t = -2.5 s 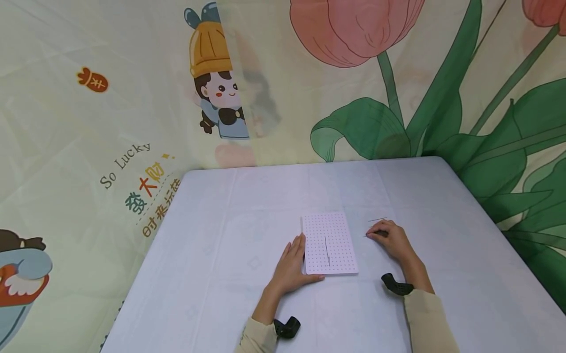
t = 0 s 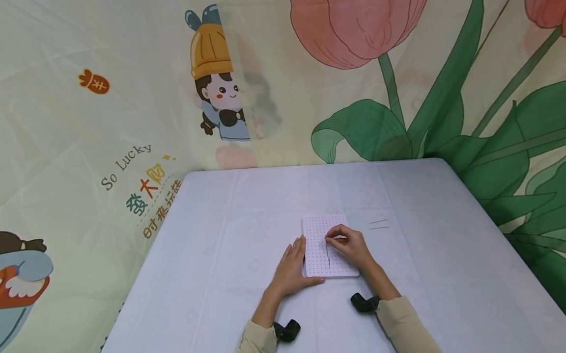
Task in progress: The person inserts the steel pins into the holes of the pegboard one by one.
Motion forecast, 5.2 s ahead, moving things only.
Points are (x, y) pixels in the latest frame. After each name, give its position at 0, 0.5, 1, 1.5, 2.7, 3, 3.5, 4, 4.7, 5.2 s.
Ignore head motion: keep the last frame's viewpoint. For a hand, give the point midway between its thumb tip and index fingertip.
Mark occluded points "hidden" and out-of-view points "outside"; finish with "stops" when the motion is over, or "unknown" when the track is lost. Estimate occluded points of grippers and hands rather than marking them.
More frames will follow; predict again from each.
thin steel pin: (379, 227) (379, 227) (379, 227) (379, 227) hidden hidden (379, 229) (379, 229) (368, 224) (343, 227)
right hand: (326, 239) (325, 240) (325, 241) (325, 240) (374, 225) (374, 227) (376, 230) (376, 229) (362, 223) (336, 224)

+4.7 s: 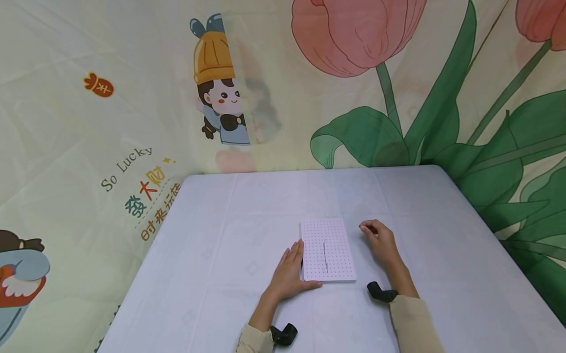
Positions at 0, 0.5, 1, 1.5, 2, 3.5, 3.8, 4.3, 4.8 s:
thin steel pin: (365, 228) (341, 230) (327, 235) (323, 242) stops
right hand: (360, 227) (334, 227) (324, 233) (323, 236) (322, 239) (323, 238) (335, 231) (362, 223) (370, 225)

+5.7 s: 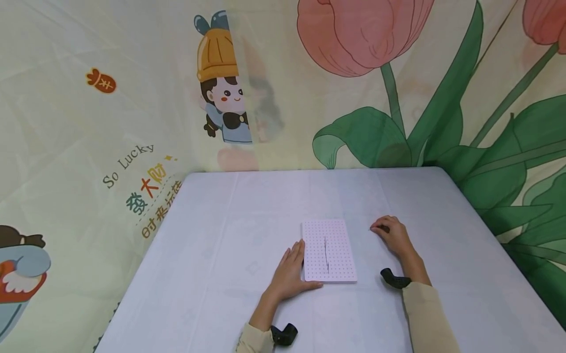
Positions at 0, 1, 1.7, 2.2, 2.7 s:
thin steel pin: (375, 227) (367, 225) (327, 234) (323, 240) (324, 240)
right hand: (372, 229) (364, 220) (328, 232) (324, 236) (323, 237)

